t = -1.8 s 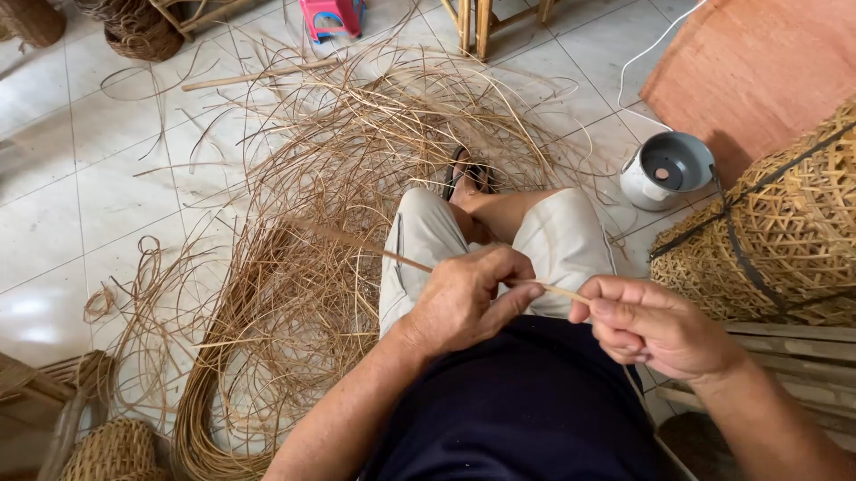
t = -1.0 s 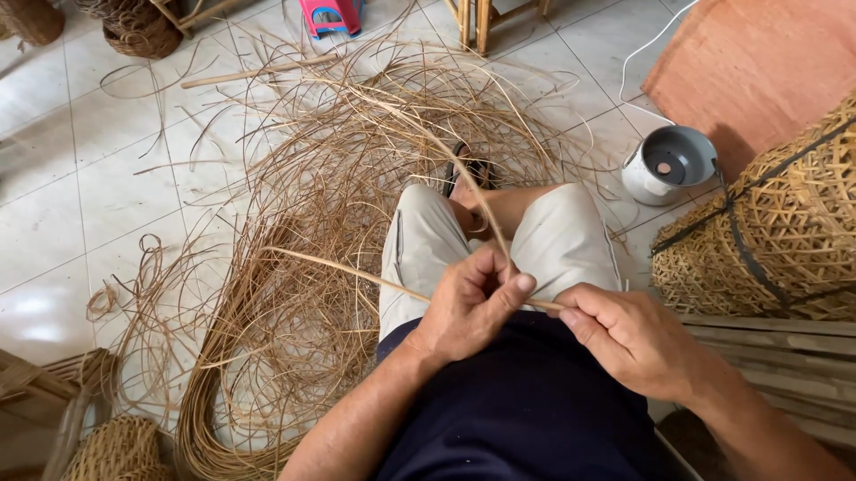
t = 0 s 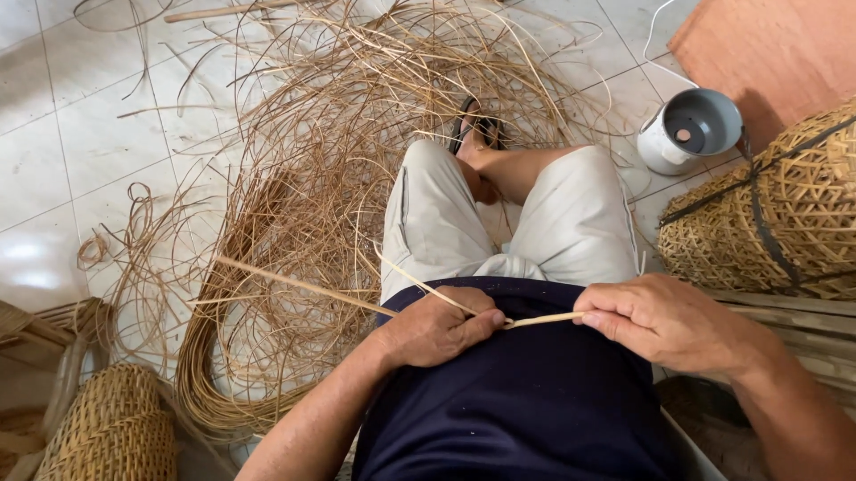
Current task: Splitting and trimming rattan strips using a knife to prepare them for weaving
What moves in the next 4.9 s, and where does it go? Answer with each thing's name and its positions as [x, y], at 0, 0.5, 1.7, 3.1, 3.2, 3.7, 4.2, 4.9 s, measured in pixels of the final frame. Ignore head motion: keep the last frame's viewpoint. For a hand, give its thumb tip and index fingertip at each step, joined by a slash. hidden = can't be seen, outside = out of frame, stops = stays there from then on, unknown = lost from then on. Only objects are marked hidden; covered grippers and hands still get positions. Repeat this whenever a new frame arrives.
long thin rattan strip: [522, 322] [508, 292] [522, 294] [526, 256] [541, 255] [498, 250] [554, 268] [490, 247]
left hand: [502, 316]/[487, 337] [484, 293]/[464, 305] [504, 270]/[498, 305] [563, 274]/[515, 258] [589, 275]/[558, 270] [424, 188]/[451, 223] [574, 286]/[565, 273] [389, 260]/[401, 264]
right hand: [581, 322]/[585, 331] [606, 303]/[594, 291] [557, 292]/[545, 302] [576, 272]/[573, 268] [592, 285]/[581, 272] [605, 274]/[595, 267] [584, 291]/[563, 282] [653, 258]/[629, 263]

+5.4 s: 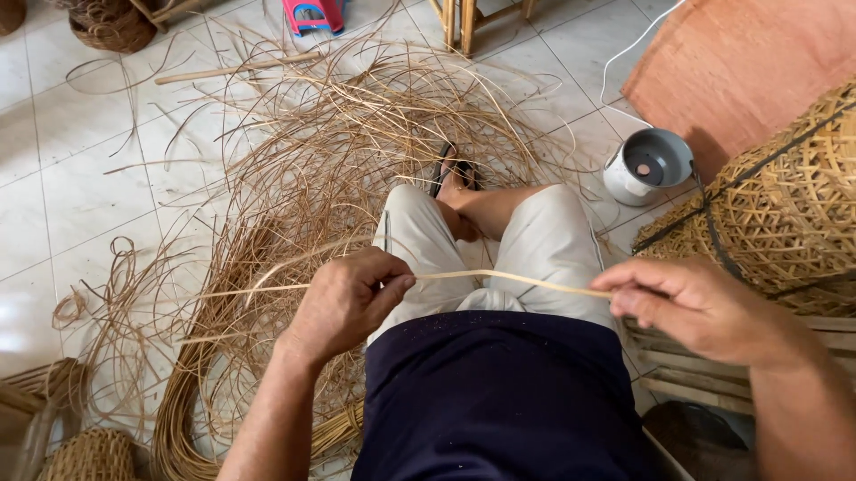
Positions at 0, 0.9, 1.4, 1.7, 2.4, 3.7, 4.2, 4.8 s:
long thin rattan strip: [475, 273] [486, 259] [473, 292] [463, 296] [524, 325] [492, 261] [505, 222] [526, 243]
left hand: [413, 280]/[407, 283] [418, 294]/[414, 292] [379, 291]/[372, 282] [445, 307]/[432, 311] [507, 324]/[504, 328] [380, 294]/[373, 303] [431, 255]/[425, 265] [481, 253]/[473, 268]
right hand: [621, 306]/[592, 291] [598, 275]/[591, 256] [605, 296]/[599, 294] [579, 293]/[566, 251] [562, 338]/[536, 351] unknown

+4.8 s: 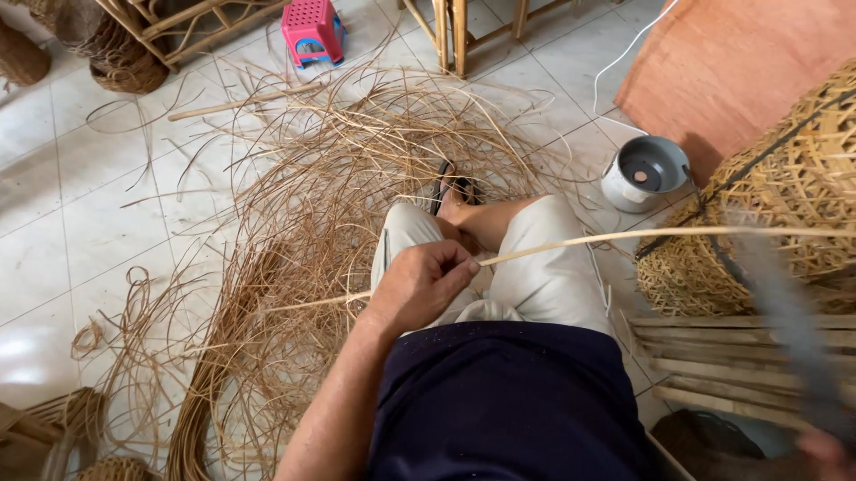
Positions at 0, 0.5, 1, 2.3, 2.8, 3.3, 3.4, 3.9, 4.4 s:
long thin rattan strip: [515, 254] [520, 252] [517, 248] [506, 238] [509, 248] [520, 283] [530, 297] [532, 338] [530, 349]
dark long-bladed knife: [796, 334] [550, 298] [546, 295] hidden hidden hidden hidden hidden hidden
left hand: [473, 265]/[466, 280] [487, 270]/[484, 285] [493, 276]/[491, 285] [460, 261]/[463, 261] [473, 265]/[477, 259] [492, 287]/[488, 290] [505, 303]/[493, 308] [504, 334]/[516, 340] [508, 349]/[523, 348]
right hand: [801, 438]/[765, 369] [601, 365]/[584, 326] [593, 360]/[574, 325] unknown

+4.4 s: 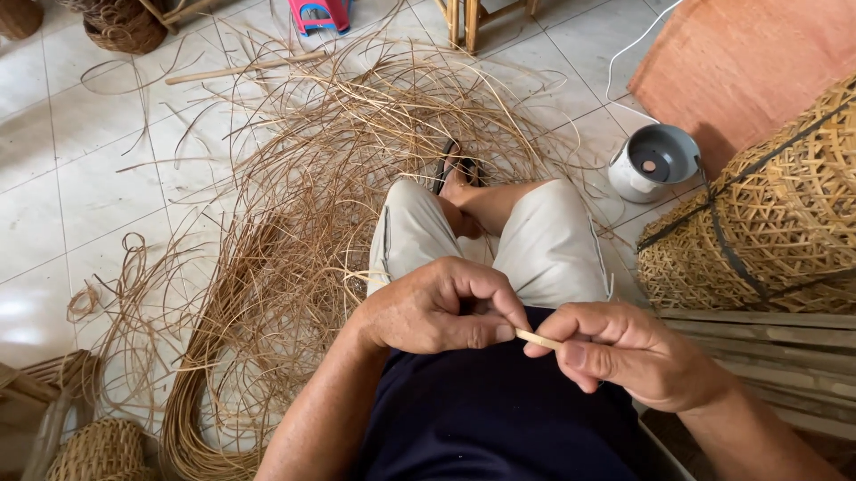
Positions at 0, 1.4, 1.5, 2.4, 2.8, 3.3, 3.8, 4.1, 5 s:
long thin rattan strip: [532, 338] [533, 335] [532, 335] [533, 329] [534, 323] [538, 312] [542, 311] [540, 312] [575, 280]
left hand: [510, 338]/[525, 336] [527, 334]/[532, 319] [524, 333]/[531, 320] [528, 334]/[529, 322] [528, 338]/[517, 336] [498, 288]/[499, 294] [542, 318]/[535, 304] [519, 305]/[525, 302] [608, 305]/[579, 277]
right hand: [566, 352]/[531, 357] [544, 348]/[530, 356] [543, 350]/[533, 359] [545, 344]/[532, 344] [542, 347]/[561, 373] [566, 332]/[536, 330] [557, 330]/[540, 342] [562, 319]/[535, 320] [596, 301]/[601, 311]

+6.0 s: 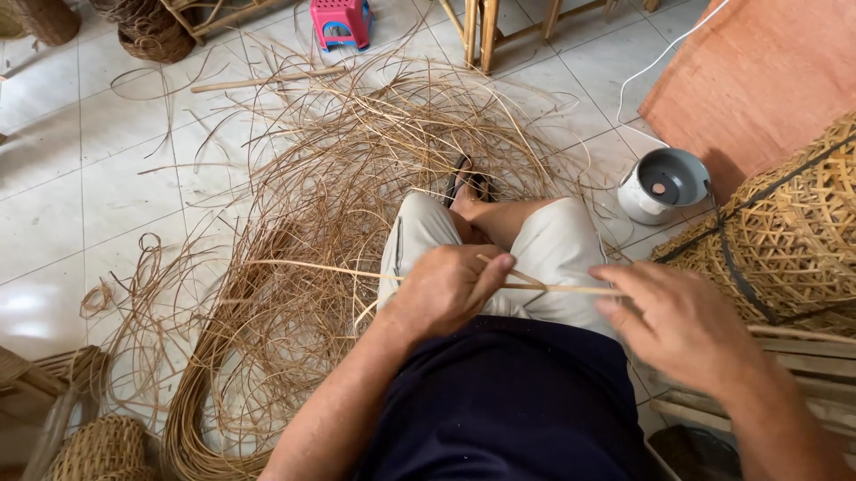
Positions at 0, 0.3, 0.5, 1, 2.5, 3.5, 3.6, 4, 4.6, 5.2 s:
long thin rattan strip: [542, 287] [561, 280] [562, 290] [513, 284] [556, 330] [554, 362] [555, 361] [550, 349] [549, 351] [546, 356]
left hand: [510, 261]/[485, 288] [566, 276]/[527, 283] [583, 287]/[545, 301] [439, 223]/[454, 262] [551, 338]/[555, 328] [547, 364]/[553, 373] [546, 363]/[552, 373] [544, 355]/[548, 360] [550, 356]/[537, 358] [540, 359]/[528, 362]
right hand: [599, 307]/[591, 277] [581, 304]/[573, 292] [571, 312]/[578, 315] [605, 311]/[597, 307] [568, 338]/[560, 338] [567, 358]/[558, 358] [565, 357]/[557, 357] [560, 348]/[556, 338] [553, 357]/[565, 365] [553, 360]/[567, 368]

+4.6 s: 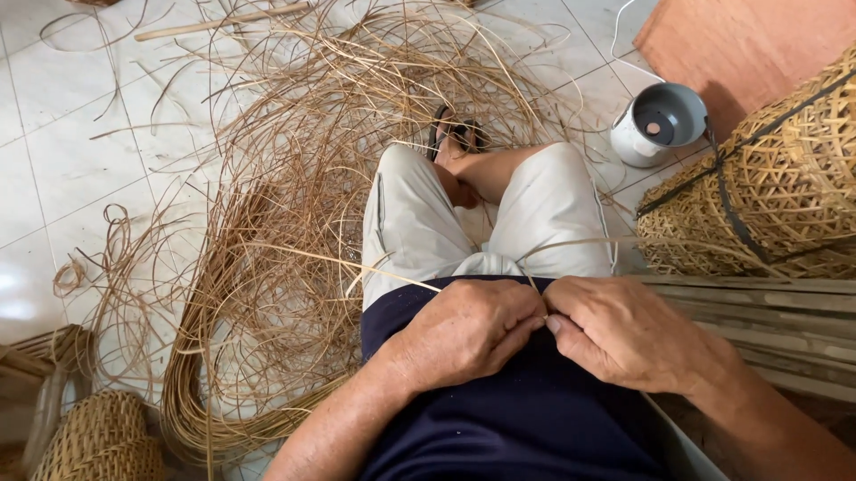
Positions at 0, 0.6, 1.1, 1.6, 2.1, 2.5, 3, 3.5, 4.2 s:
long thin rattan strip: [546, 315] [542, 319] [540, 317] [537, 320] [540, 322] [532, 312] [538, 288] [530, 291] [516, 277]
left hand: [548, 321]/[533, 324] [537, 324]/[523, 327] [530, 322]/[526, 329] [531, 329]/[527, 335] [540, 327]/[541, 332] [516, 309]/[520, 321] [527, 293]/[533, 280] [505, 291]/[501, 291] [464, 281]/[455, 289]
right hand: [549, 320]/[562, 327] [549, 322]/[564, 329] [538, 331]/[569, 336] [543, 325]/[570, 350] [539, 324]/[572, 341] [577, 309]/[582, 337] [550, 296]/[529, 273] [562, 302]/[550, 310] [591, 287]/[579, 293]

